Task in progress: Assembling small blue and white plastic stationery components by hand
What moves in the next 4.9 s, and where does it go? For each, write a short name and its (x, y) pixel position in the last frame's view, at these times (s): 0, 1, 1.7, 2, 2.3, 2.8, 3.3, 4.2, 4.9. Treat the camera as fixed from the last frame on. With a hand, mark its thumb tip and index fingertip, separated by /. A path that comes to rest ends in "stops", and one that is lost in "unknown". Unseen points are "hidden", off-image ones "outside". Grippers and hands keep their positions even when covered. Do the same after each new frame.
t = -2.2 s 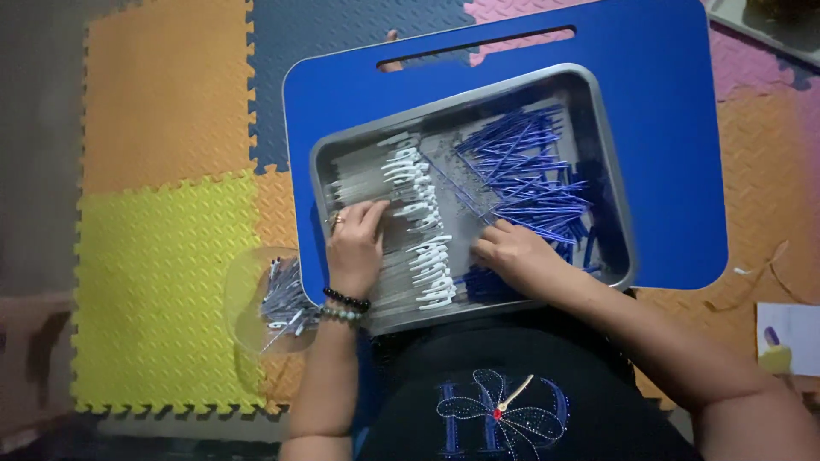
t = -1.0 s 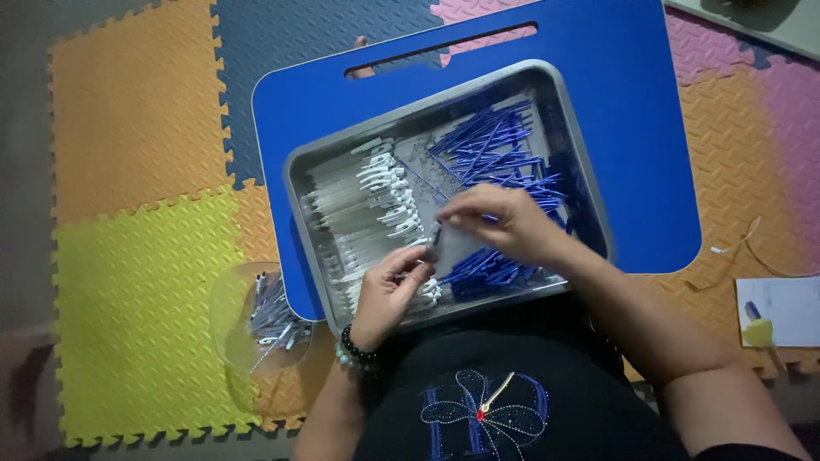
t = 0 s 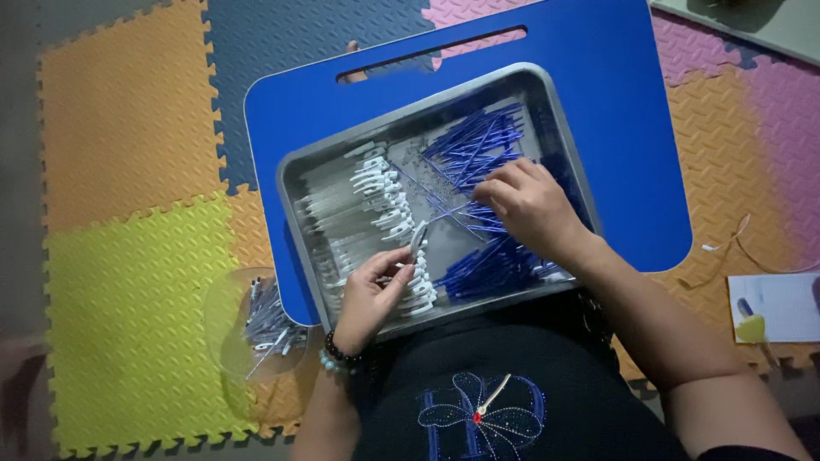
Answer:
clear pen barrel with white clip: (413, 248) (404, 257) (401, 252) (403, 251) (425, 251) (414, 215) (446, 203) stops
blue pen plunger: hidden hidden hidden hidden (448, 226) (445, 200) hidden hidden hidden
left hand: (412, 267)/(411, 249) (407, 270)/(406, 251) (401, 270)/(399, 249) (406, 272)/(403, 251) (423, 275)/(423, 255) (409, 237)/(411, 219) (442, 226)/(445, 207) (438, 230)/(441, 211) (435, 227)/(436, 208)
right hand: (482, 193)/(476, 192) (480, 229)/(483, 229) (495, 253)/(506, 253) (486, 239)/(485, 231) (458, 226)/(459, 219) (454, 207)/(456, 193) (462, 169)/(461, 148) (470, 161)/(463, 143) (461, 168)/(456, 174)

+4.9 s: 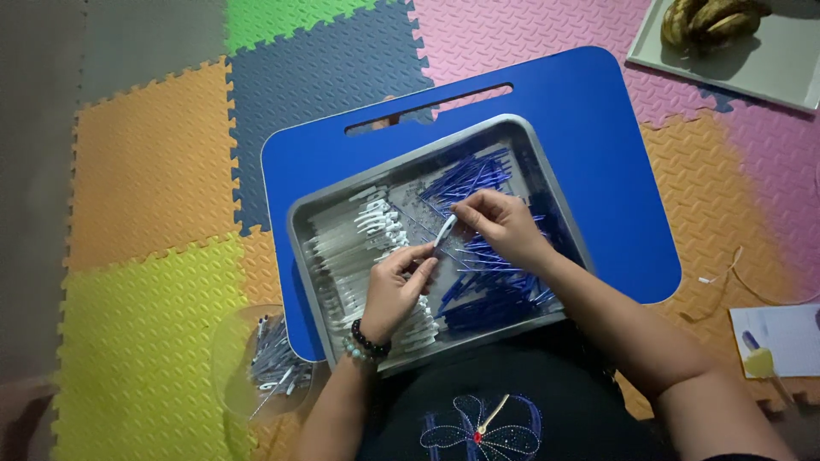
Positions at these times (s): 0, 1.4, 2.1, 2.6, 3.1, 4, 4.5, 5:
clear pen barrel with white clip: hidden hidden hidden hidden (382, 278) (432, 279) (424, 283) (425, 276)
left hand: (436, 261)/(437, 244) (251, 332)/(237, 343) (393, 316)/(392, 300) (387, 319)/(388, 303) (384, 294)/(386, 273) (430, 291)/(433, 272) stops
right hand: (458, 207)/(454, 212) (460, 246)/(462, 248) (460, 245)/(442, 235) (459, 245)/(455, 239) (463, 238)/(459, 229) (450, 262)/(446, 254) (529, 229)/(527, 229) (523, 235)/(523, 227)

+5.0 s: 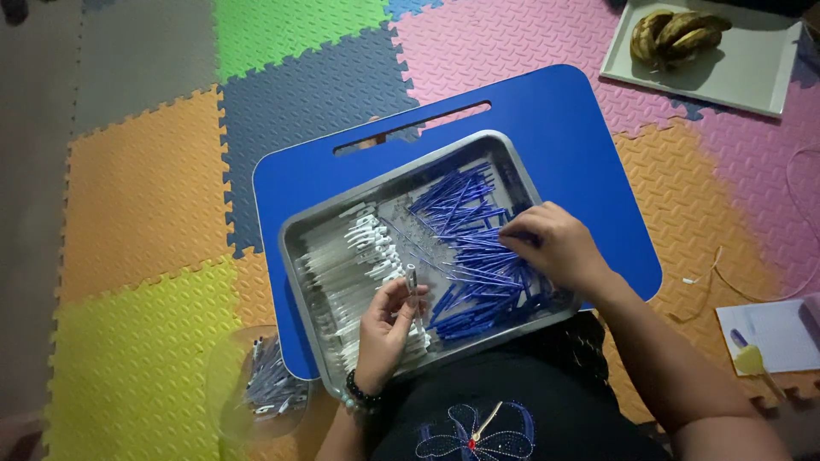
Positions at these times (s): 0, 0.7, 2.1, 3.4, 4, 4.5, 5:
clear pen barrel with white clip: (413, 287) (435, 271) (437, 278) (416, 293) (431, 293) (432, 290) (425, 281)
left hand: (415, 300)/(415, 280) (440, 287)/(436, 260) (438, 299)/(437, 269) (425, 309)/(409, 268) (433, 310)/(428, 281) (432, 305)/(433, 279) (425, 296)/(426, 277)
right hand: (505, 243)/(504, 235) (495, 183)/(505, 160) (442, 252)/(442, 244) (457, 267)/(443, 247) (443, 240)/(440, 221) (443, 243)/(441, 228) (436, 248)/(434, 249)

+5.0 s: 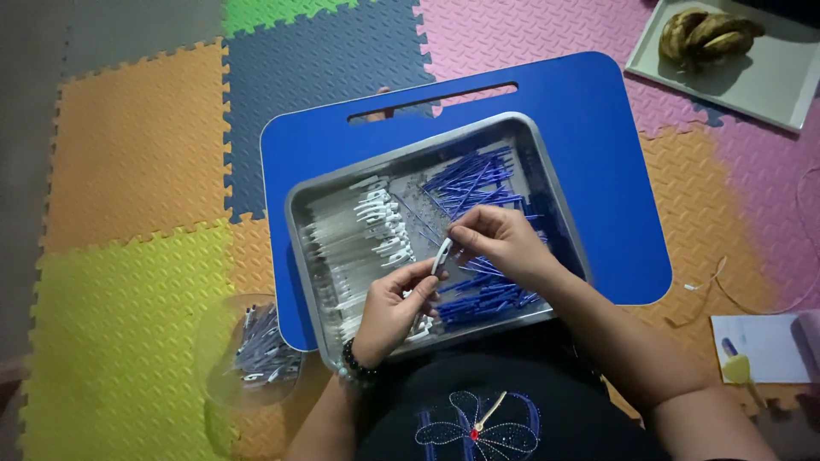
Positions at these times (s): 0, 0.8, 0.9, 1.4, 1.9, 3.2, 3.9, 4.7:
clear pen barrel with white clip: (438, 262) (436, 264) (435, 270) (246, 286) (224, 361) (265, 287) (342, 262) (352, 255)
left hand: (436, 278)/(437, 258) (435, 282)/(436, 261) (434, 285)/(435, 263) (267, 302)/(233, 264) (239, 363)/(214, 335) (273, 289)/(226, 246) (349, 271)/(313, 214) (344, 253)/(328, 208)
right hand: (454, 229)/(450, 230) (449, 239)/(448, 241) (448, 242)/(447, 243) (461, 246)/(448, 242) (457, 248)/(465, 252) (472, 243)/(466, 234) stops

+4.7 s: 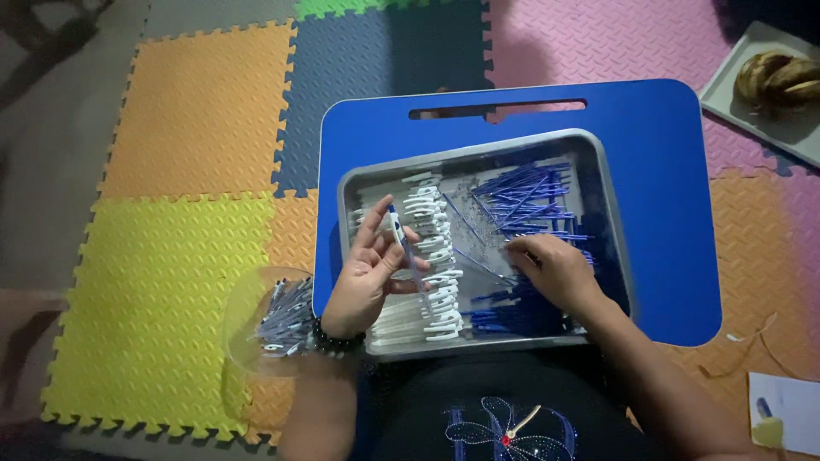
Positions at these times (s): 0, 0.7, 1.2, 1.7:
left hand: (400, 245)/(389, 199) (377, 218)/(397, 199) (268, 286)/(248, 265) (408, 273)/(413, 259)
right hand: (516, 257)/(510, 247) (518, 252)/(511, 242) (519, 249)/(512, 236) (499, 252)/(504, 246)

